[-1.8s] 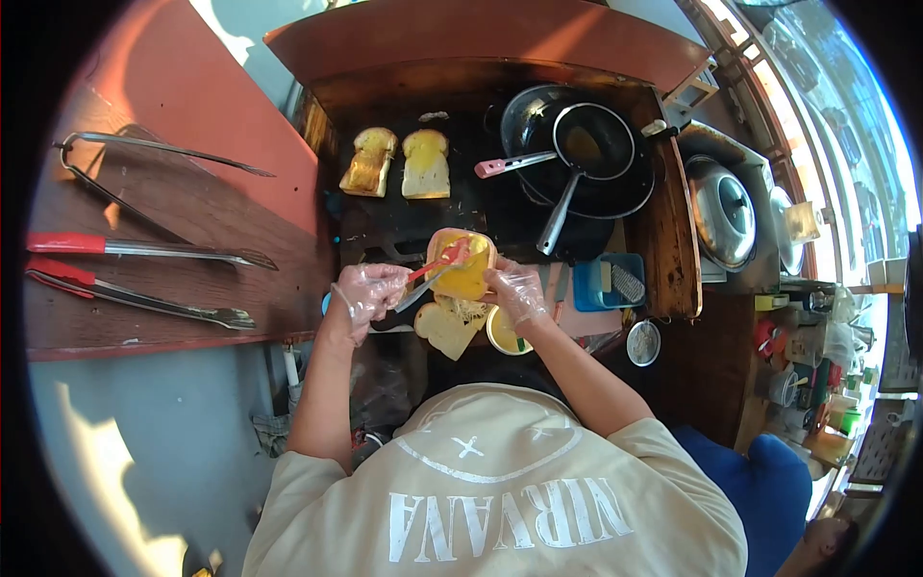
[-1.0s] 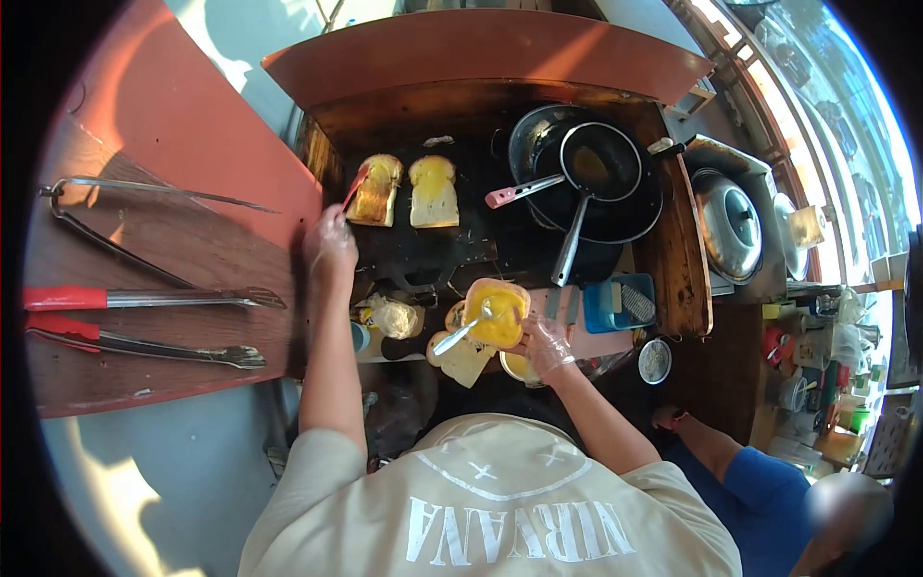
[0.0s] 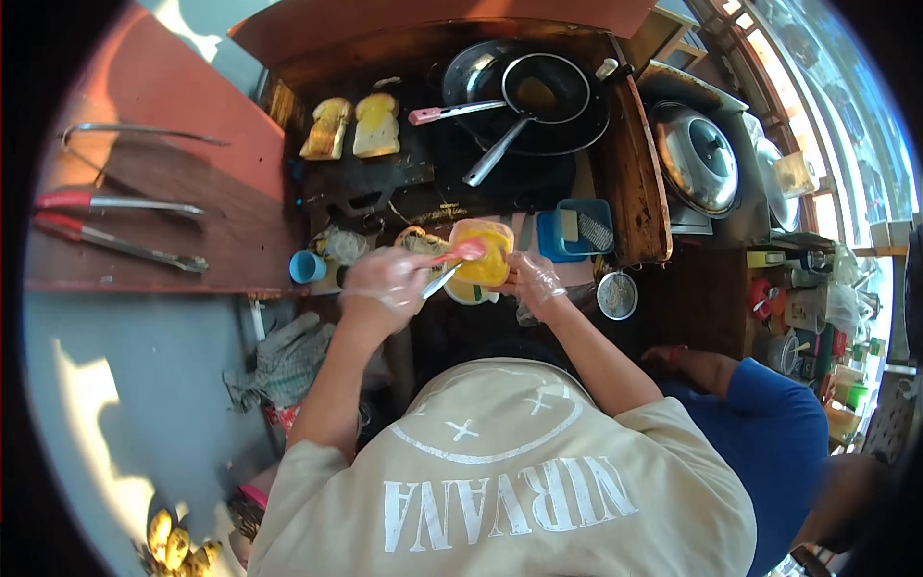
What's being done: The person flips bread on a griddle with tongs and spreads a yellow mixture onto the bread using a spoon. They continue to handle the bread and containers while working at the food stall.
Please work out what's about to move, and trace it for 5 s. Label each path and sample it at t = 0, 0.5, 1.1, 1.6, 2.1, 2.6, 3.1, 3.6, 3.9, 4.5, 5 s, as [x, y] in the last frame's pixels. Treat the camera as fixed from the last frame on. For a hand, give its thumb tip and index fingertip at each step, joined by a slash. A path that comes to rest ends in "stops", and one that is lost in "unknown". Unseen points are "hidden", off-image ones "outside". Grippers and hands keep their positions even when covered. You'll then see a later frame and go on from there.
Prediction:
square pink tub of yellow margarine: [482, 252] [539, 262] [609, 283] [602, 283] [579, 278] [575, 284] [582, 288] [549, 288] [555, 284] [556, 284] [505, 280]
red plastic spreading spoon: [453, 255] [509, 265] [582, 282] [579, 281] [555, 280] [550, 287] [556, 293] [547, 294] [564, 293] [549, 301] [485, 290]
round plastic jug with green scoop: [467, 287] [468, 274] [508, 245] [504, 234] stops
plain white bread slice: [404, 284] [404, 284] [404, 284] [404, 284] [395, 284] [410, 263] [417, 259] [424, 261] stops
left hand: [425, 273]/[423, 262] [447, 297]/[440, 302] [496, 263]/[490, 267] [438, 301]/[433, 302] [404, 303]/[400, 303] [437, 277]/[420, 275] [455, 268]/[442, 268] [521, 313]/[508, 303] [520, 311]/[529, 292] [519, 318]/[515, 313] [458, 314]/[460, 306]
right hand: [508, 252]/[497, 258] [568, 265]/[548, 266] [634, 293]/[613, 283] [626, 292]/[602, 281] [607, 283]/[584, 274] [603, 289]/[580, 280] [610, 296]/[586, 285] [579, 291]/[562, 285] [581, 291]/[566, 281] [577, 293]/[571, 281] [524, 286]/[521, 273]

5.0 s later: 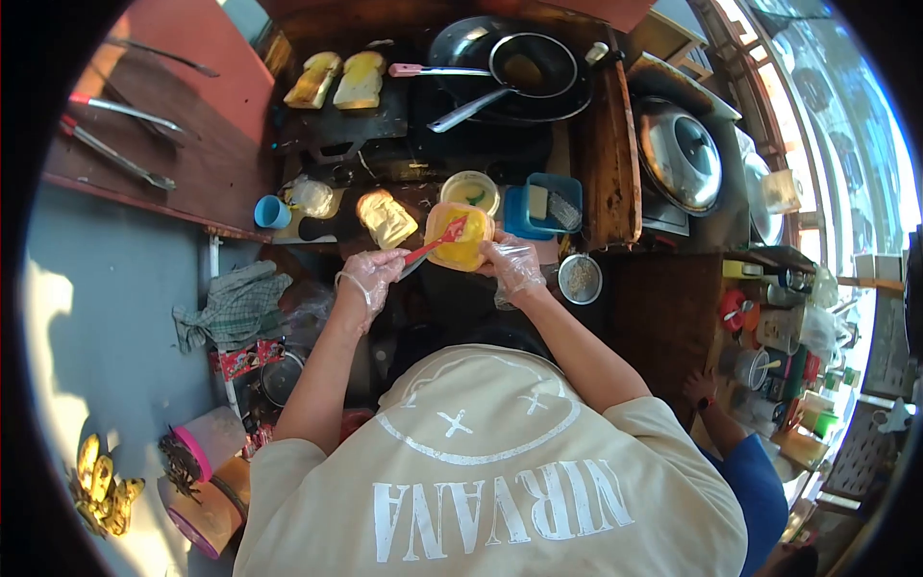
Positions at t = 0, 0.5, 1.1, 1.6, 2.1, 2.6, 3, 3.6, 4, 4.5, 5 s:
square pink tub of yellow margarine: [459, 237] [416, 235] [454, 255] [467, 260] [481, 270] [490, 271] [471, 255] [451, 229] [440, 215] [463, 212] [487, 222]
red plastic spreading spoon: [436, 242] [354, 226] [352, 214] [387, 239] [377, 232] [402, 252] [466, 267] [415, 228] [405, 214] [429, 207] [457, 208]
red-handled metal tongs: [118, 133] [118, 133] [118, 133] [118, 133] [118, 133] [118, 133] [118, 133] [87, 128] hidden [315, 190] [341, 108]
left hand: [404, 262]/[408, 257] [331, 250]/[336, 243] [335, 254]/[332, 236] [357, 273]/[360, 256] [355, 264]/[357, 254] [361, 282]/[364, 273] [438, 277]/[437, 255] unknown
right hand: [477, 245]/[477, 233] [439, 235]/[432, 233] [478, 253]/[469, 253] [494, 260]/[484, 260] [508, 270]/[494, 269] [517, 270]/[504, 275] [501, 253]/[481, 259] [483, 229]/[464, 227] [475, 214]/[457, 217] [494, 218]/[475, 218] [516, 229]/[497, 226]

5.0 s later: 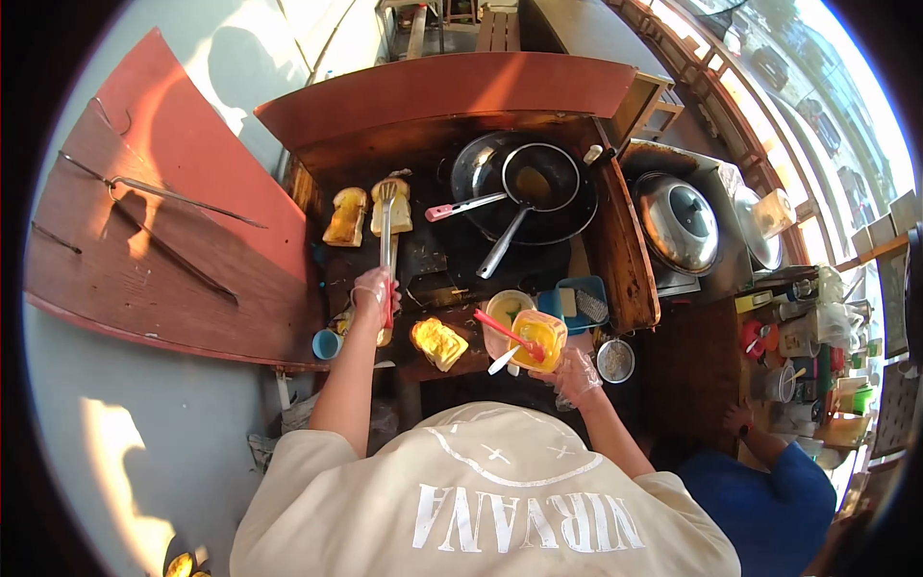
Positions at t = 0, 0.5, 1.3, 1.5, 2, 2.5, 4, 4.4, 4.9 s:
square pink tub of yellow margarine: [537, 340] [538, 336] [487, 339] [491, 338] [463, 332] [441, 329] [439, 306] [442, 308] [438, 315]
red plastic spreading spoon: [509, 333] [511, 329] [457, 343] [463, 342] [440, 345] [428, 332] [370, 224] [388, 227] [423, 321]
red-handled metal tongs: [387, 252] [379, 295] [188, 263] [176, 280] [157, 282] stops
left hand: [386, 266]/[389, 274] [371, 319]/[375, 332] [120, 258]/[129, 237] [135, 274]/[144, 249] [419, 364]/[384, 354] [403, 325]/[394, 327] [348, 253]/[349, 250] [362, 250]/[363, 251] [395, 338]/[395, 331]
right hand: [562, 344]/[543, 341] [564, 341]/[547, 336] [505, 352]/[500, 348] [506, 360]/[506, 351] [490, 328]/[480, 333] [466, 325]/[457, 326] [458, 305]/[454, 311] [464, 309]/[459, 315] [463, 311]/[459, 315]

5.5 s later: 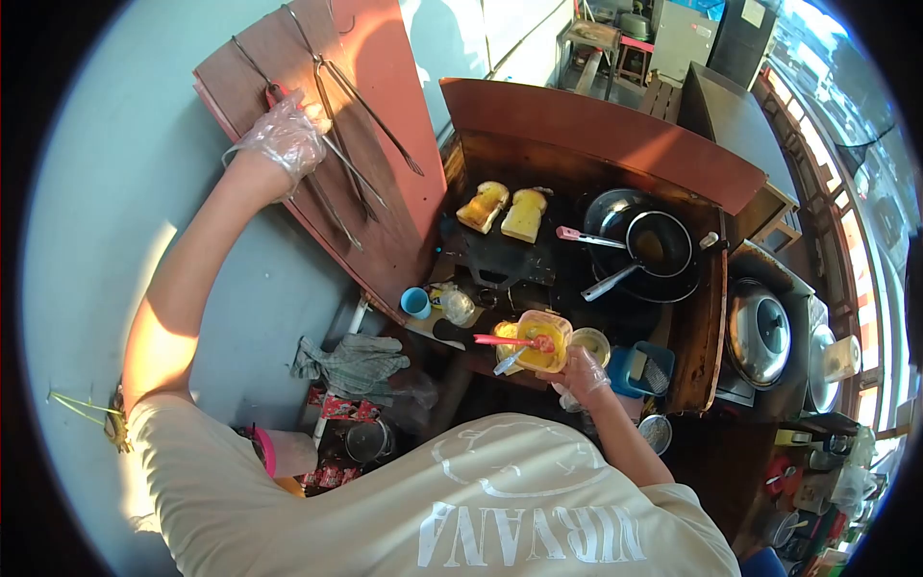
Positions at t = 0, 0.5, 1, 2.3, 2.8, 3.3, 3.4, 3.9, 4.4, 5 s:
square pink tub of yellow margarine: [542, 342] [553, 351] [567, 355] [567, 351] [585, 377] [589, 382] [589, 384] [590, 393] [601, 412] [609, 430]
red plastic spreading spoon: [513, 342] [526, 351] [541, 350] [542, 345] [562, 366] [565, 372] [566, 372] [565, 387] [575, 408] [582, 427]
red-handled metal tongs: [317, 159] [328, 174] [437, 270] [476, 297] [508, 261] [509, 224] [504, 224] [486, 270] [475, 416] [522, 419]
toasted buttered bread: [525, 215] [525, 215] [525, 215] [525, 215] [528, 214] [523, 193] [524, 193] [530, 213] stops
left hand: [302, 155]/[312, 148] [312, 166]/[316, 158] [423, 289]/[429, 290] [464, 319]/[466, 315] [504, 272]/[505, 277] [505, 238]/[496, 244] [497, 235]/[489, 233] [465, 291]/[465, 271] [466, 440]/[467, 445] [519, 439]/[522, 441]
right hand: [567, 348]/[555, 346] [579, 358]/[567, 353] [590, 360]/[576, 355] [587, 361]/[584, 351] [604, 390]/[590, 383] [610, 397]/[594, 389] [611, 398]/[595, 390] [615, 404]/[597, 399] [625, 419]/[608, 416] [634, 434]/[615, 434]

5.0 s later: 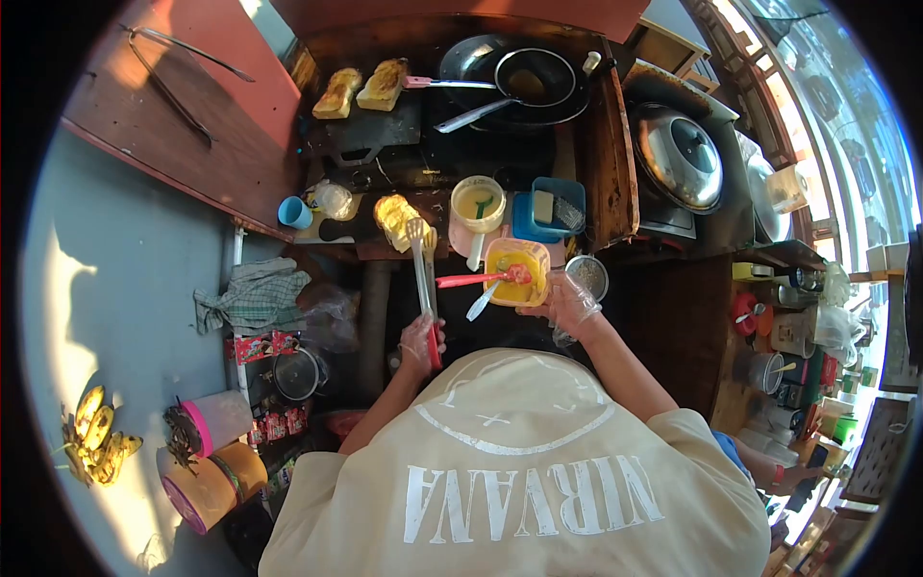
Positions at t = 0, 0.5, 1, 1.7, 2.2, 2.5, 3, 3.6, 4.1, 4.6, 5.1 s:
square pink tub of yellow margarine: [516, 273] [519, 281] [508, 265] [484, 233] [465, 214] [469, 216] [505, 238] [482, 220] [440, 221] [405, 184] [372, 164]
red plastic spreading spoon: [483, 277] [486, 288] [475, 271] [450, 230] [433, 217] [441, 220] [476, 238] [445, 224] [428, 192] [389, 193] [350, 164]
red-handled metal tongs: [425, 291] [406, 277] [357, 252] [306, 134] [250, 173] [235, 92] [171, 87] [146, 111] stops
plain white bread slice: [404, 224] [393, 224] [362, 190] hidden hidden hidden hidden hidden hidden hidden hidden
left hand: [430, 316]/[436, 317] [413, 297]/[417, 297] [356, 286]/[360, 284] [274, 148]/[291, 123] [231, 205]/[222, 173] [182, 145]/[177, 115] [123, 76]/[134, 55] [325, 187]/[306, 163] [391, 206]/[395, 204] [346, 198]/[354, 199] [323, 171]/[328, 176]
right hand: [548, 271]/[527, 277] [549, 280]/[530, 286] [539, 264]/[519, 269] [511, 236]/[494, 239] [494, 219]/[482, 218] [500, 216]/[482, 222] [517, 257]/[508, 242] [515, 220]/[497, 230] [471, 214]/[460, 221] [427, 187]/[424, 187] [388, 164]/[391, 166]

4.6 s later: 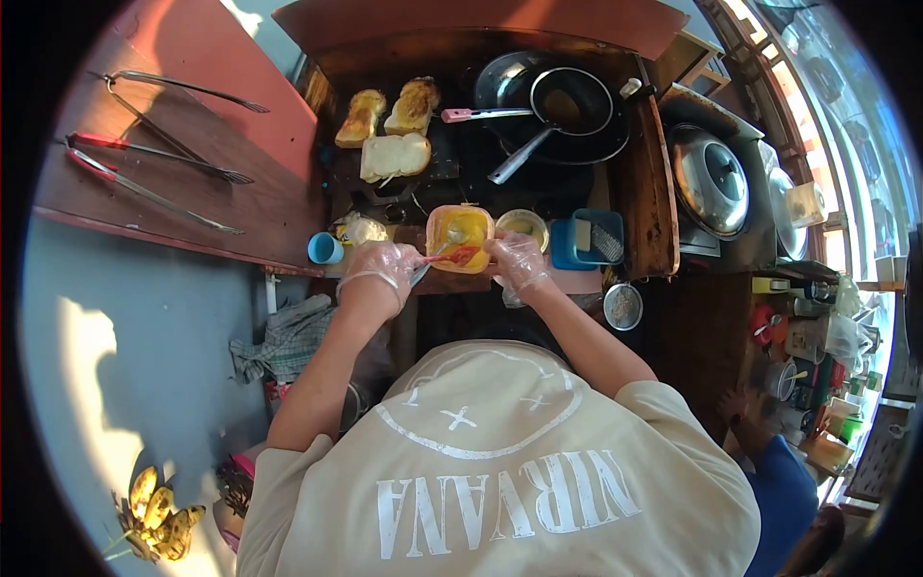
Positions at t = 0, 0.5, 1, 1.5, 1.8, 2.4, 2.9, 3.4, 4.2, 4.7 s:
square pink tub of yellow margarine: [460, 238] [418, 212] [418, 197] [443, 224] [461, 239] [485, 234] [463, 231] [450, 224] [426, 186] [441, 205]
red plastic spreading spoon: [450, 255] [396, 214] [346, 163] [389, 170] [404, 167] [447, 230] [451, 243] [432, 231] [388, 175] [379, 166]
left hand: [405, 263]/[412, 262] [367, 224]/[371, 225] [327, 183]/[329, 181] [359, 201]/[360, 195] [373, 195]/[376, 189] [402, 233]/[409, 228] [414, 259]/[423, 250] [403, 245]/[411, 240] [360, 191]/[368, 188] [343, 179]/[351, 172]
right hand: [484, 243]/[479, 239] [438, 214]/[438, 212] [438, 195]/[437, 204] [465, 223]/[461, 232] [484, 237]/[477, 245] [512, 239]/[503, 243] [487, 237]/[480, 231] [467, 229]/[468, 224] [442, 185]/[444, 190] [462, 203]/[459, 209]

